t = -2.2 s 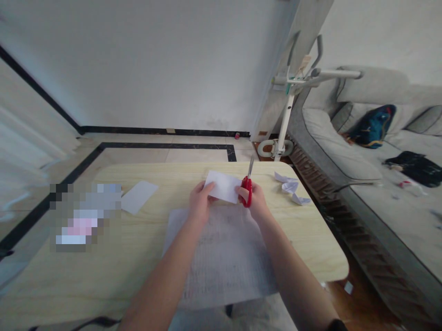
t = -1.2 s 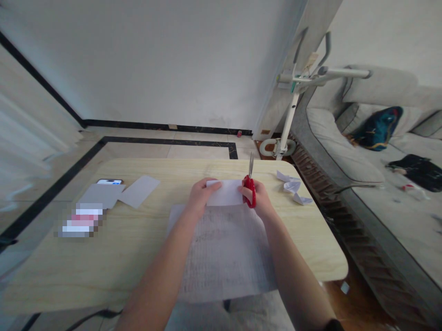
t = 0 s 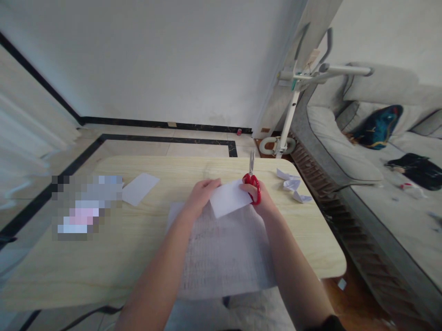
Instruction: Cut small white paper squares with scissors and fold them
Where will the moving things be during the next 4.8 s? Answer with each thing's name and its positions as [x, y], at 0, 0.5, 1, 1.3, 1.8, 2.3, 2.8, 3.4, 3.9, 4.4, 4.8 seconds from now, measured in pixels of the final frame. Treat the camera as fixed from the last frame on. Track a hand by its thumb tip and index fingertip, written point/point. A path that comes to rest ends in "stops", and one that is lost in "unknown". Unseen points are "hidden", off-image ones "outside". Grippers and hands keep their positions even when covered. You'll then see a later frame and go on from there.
red-handled scissors: [251, 177] [256, 176] [248, 179] [237, 184] [231, 183] stops
small white paper piece: [229, 198] [229, 181] [212, 175] [207, 174] [206, 173] [206, 174] [206, 173] stops
left hand: [221, 180]/[222, 188] [228, 183]/[227, 186] [219, 178]/[217, 179] [212, 176]/[211, 174] stops
right hand: [240, 186]/[245, 186] [243, 180]/[248, 184] [237, 181]/[241, 183] [232, 189]/[237, 184] [231, 189]/[234, 183] stops

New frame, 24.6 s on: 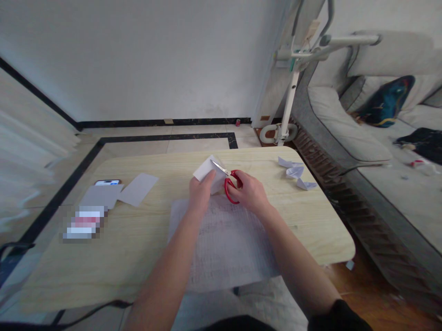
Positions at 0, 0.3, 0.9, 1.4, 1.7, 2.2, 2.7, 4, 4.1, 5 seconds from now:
red-handled scissors: [229, 175] [228, 175] [228, 175] [230, 175] [229, 174] [230, 174] [231, 174] [242, 170] stops
right hand: [229, 183]/[230, 176] [229, 183]/[229, 176] [228, 183]/[229, 176] [229, 183]/[230, 176] [230, 182]/[230, 175] [229, 182]/[231, 174] [230, 181]/[231, 175] [238, 169]/[235, 177] [238, 169]/[236, 176] [235, 174]/[238, 176]

